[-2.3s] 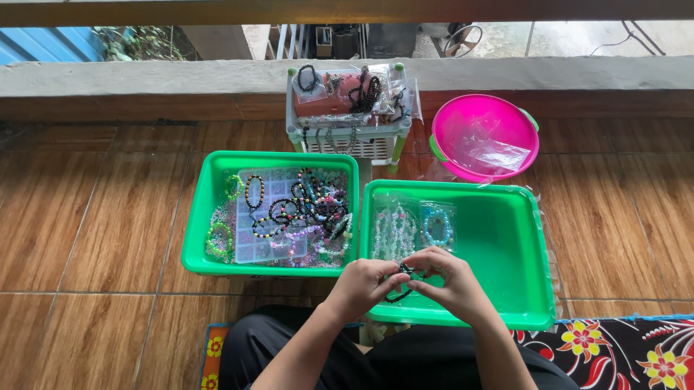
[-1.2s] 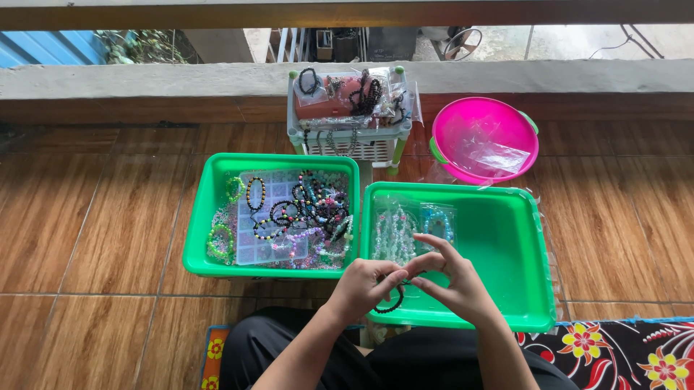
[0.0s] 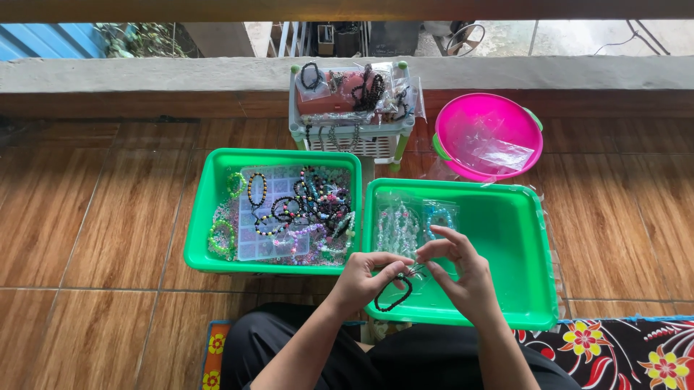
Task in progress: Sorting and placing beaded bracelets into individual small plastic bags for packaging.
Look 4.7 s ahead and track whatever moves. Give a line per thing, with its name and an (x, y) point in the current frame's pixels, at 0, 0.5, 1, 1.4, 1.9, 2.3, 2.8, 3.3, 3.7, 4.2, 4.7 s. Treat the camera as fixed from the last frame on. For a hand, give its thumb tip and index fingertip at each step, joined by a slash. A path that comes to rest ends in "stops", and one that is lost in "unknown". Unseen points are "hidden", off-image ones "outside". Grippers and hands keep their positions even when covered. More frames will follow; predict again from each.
black beaded bracelet in clear bag: (393, 291) (391, 288) (390, 292) (390, 290) (390, 289) (390, 287) (389, 283) (389, 283) (389, 283) (396, 289) (401, 272)
thin clear peel-off strip: hidden hidden hidden hidden (417, 261) (491, 183) (489, 183) (489, 182) (479, 192) hidden hidden
left hand: (403, 268)/(412, 263) (400, 264)/(410, 260) (401, 266)/(413, 262) (399, 263)/(411, 259) (401, 262)/(412, 258) (393, 251)/(403, 255) (393, 250)/(401, 254) (393, 250)/(399, 252) (394, 251)/(400, 252) (395, 263)/(413, 252) (392, 258)/(405, 254)
right hand: (426, 268)/(432, 227) (416, 275)/(424, 243) (421, 271)/(430, 240) (410, 274)/(422, 240) (435, 272)/(441, 235) (498, 195)/(501, 178) (488, 184)/(488, 180) (490, 188)/(492, 187) (481, 195)/(483, 188) (407, 289)/(406, 242) (414, 268)/(436, 218)

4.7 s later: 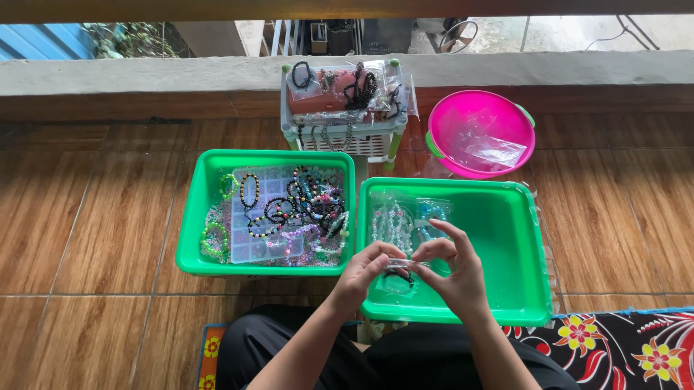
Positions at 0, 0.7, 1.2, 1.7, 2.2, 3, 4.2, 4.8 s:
black beaded bracelet in clear bag: (397, 275) (388, 287) (391, 279) (404, 271) (406, 243) (404, 258) (405, 263) (408, 269)
left hand: (388, 262)/(400, 257) (393, 255)/(398, 248) (385, 256)/(395, 254) (389, 254)/(389, 252) (392, 262)/(391, 261) (409, 271)/(398, 264) (396, 261)/(400, 250) (385, 254)/(390, 245)
right hand: (410, 271)/(431, 221) (410, 264)/(427, 223) (405, 262)/(425, 226) (410, 258)/(425, 237) (401, 266)/(405, 264) (399, 266)/(409, 264) (411, 261)/(414, 253) (426, 257)/(434, 242)

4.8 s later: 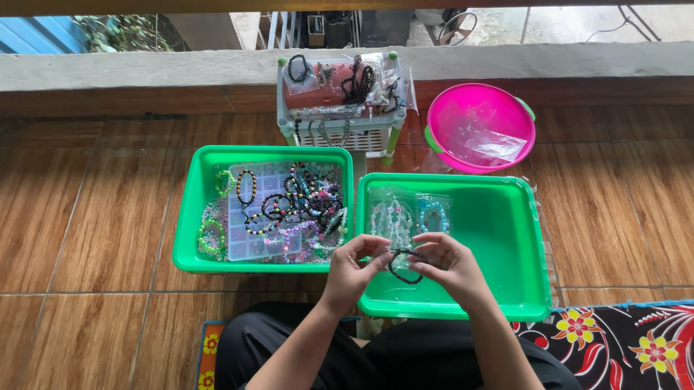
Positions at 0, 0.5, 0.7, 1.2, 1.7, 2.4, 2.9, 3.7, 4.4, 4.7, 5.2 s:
black beaded bracelet in clear bag: (407, 265) (436, 221) (434, 217) (431, 215) (439, 220) stops
small clear plastic bag: hidden hidden hidden hidden hidden hidden hidden (483, 118) (338, 265) (315, 312) (299, 296)
left hand: (384, 250)/(389, 242) (379, 246)/(385, 238) (382, 248)/(386, 241) (398, 270)/(405, 260) (375, 260)/(378, 250) (333, 239)/(335, 224) (337, 225)/(340, 213) (330, 223)/(333, 212) (338, 270)/(345, 250) (299, 284)/(298, 273) (303, 280)/(298, 272)
right hand: (425, 253)/(433, 238) (436, 240)/(436, 234) (428, 240)/(422, 233) (432, 243)/(419, 233) (391, 259)/(388, 247) (401, 200)/(399, 186) (459, 136)/(467, 114) (495, 106)/(497, 102) (347, 267)/(336, 246) (324, 290)/(325, 266) (311, 273)/(312, 269)

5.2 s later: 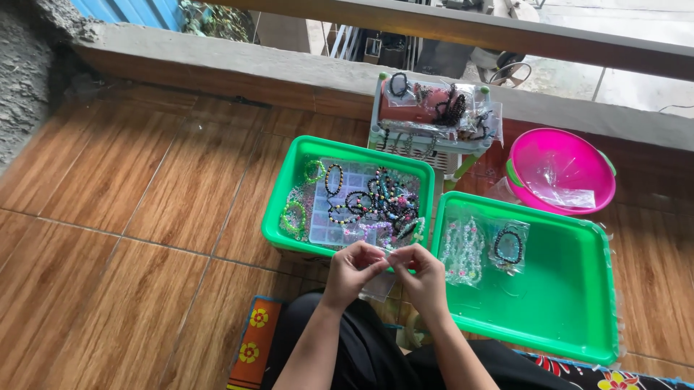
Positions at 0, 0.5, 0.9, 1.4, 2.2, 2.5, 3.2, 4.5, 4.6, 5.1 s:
black beaded bracelet: (358, 204) (357, 199) (389, 197) (488, 262) (508, 246) (506, 246) (527, 249) (511, 263) (507, 267) (506, 279)
small clear plastic bag: (378, 281) (353, 263) (368, 273) (433, 292) (481, 272) (485, 282) (498, 275) (490, 287) (489, 288) (480, 287)
left hand: (387, 266)/(383, 258) (349, 228)/(352, 235) (362, 235)/(373, 241) (453, 266)/(448, 272) (486, 256)/(485, 258) (493, 261)/(488, 267) (504, 264)/(499, 270) (499, 274)/(502, 270) (495, 278)/(498, 272) (481, 274)/(479, 273)
right hand: (392, 262)/(393, 259) (368, 213)/(361, 206) (400, 197)/(399, 200) (488, 259)/(480, 245) (505, 249)/(502, 241) (523, 240)/(519, 235) (561, 243)/(553, 238) (523, 264)/(514, 253) (519, 268)/(521, 245) (514, 297)/(502, 264)

